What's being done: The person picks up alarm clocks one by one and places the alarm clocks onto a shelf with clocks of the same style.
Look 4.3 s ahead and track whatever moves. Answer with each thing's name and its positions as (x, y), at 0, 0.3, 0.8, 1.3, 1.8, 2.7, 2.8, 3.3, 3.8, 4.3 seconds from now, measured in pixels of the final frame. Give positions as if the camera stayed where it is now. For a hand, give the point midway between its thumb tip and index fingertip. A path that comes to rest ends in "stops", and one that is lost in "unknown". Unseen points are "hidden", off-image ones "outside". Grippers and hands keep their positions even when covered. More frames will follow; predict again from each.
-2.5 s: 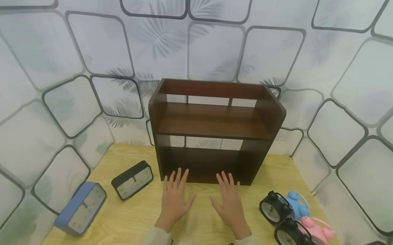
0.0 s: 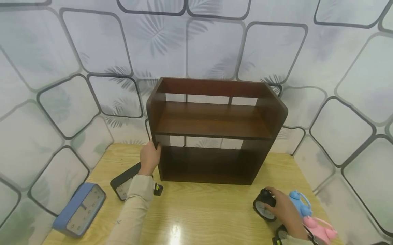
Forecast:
black twin-bell alarm clock: (266, 205) (263, 204) (263, 203) (260, 203) (256, 203) (254, 201) (253, 201) (247, 201) (243, 202) (242, 202)
right hand: (265, 196) (264, 194) (265, 196) (263, 196) (258, 198) (258, 195) (257, 195) (248, 197) (242, 201) (242, 204)

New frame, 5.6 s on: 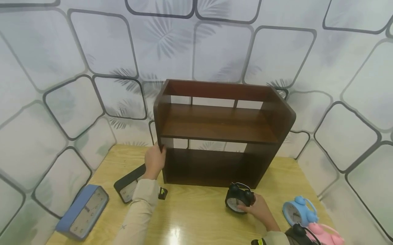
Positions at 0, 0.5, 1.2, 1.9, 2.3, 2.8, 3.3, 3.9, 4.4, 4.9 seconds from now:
black twin-bell alarm clock: (239, 198) (224, 183) (200, 166) (188, 162) (183, 163) (182, 164) (182, 164) (182, 164) (180, 162) (179, 161)
right hand: (239, 202) (223, 187) (200, 169) (188, 164) (184, 165) (182, 166) (182, 166) (183, 165) (182, 163) (181, 162)

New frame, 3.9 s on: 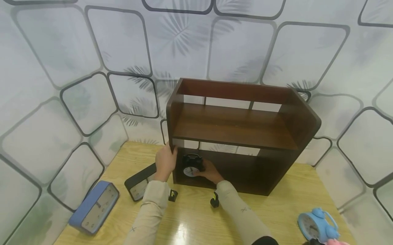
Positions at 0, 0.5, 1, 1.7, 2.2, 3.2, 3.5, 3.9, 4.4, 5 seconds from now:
right hand: (194, 167) (192, 164) (191, 163) (192, 162) (205, 163) (241, 183) (251, 191) (279, 207) (304, 228) (304, 242)

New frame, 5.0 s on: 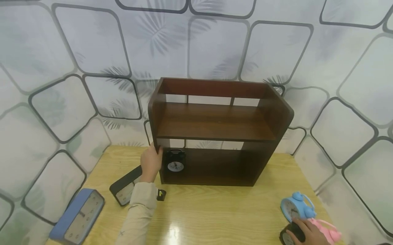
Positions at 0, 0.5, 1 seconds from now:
black twin-bell alarm clock: (294, 234) (292, 233) (286, 231)
right hand: (286, 225) (283, 224) (276, 218)

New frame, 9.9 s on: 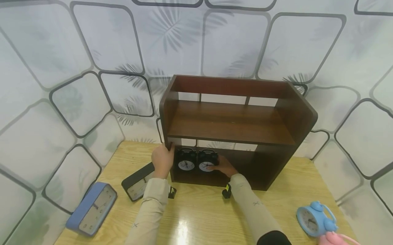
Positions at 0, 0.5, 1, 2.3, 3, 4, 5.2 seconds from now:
light blue twin-bell alarm clock: (316, 220) (316, 220) (316, 220) (316, 220) (316, 220) (315, 220) (299, 210)

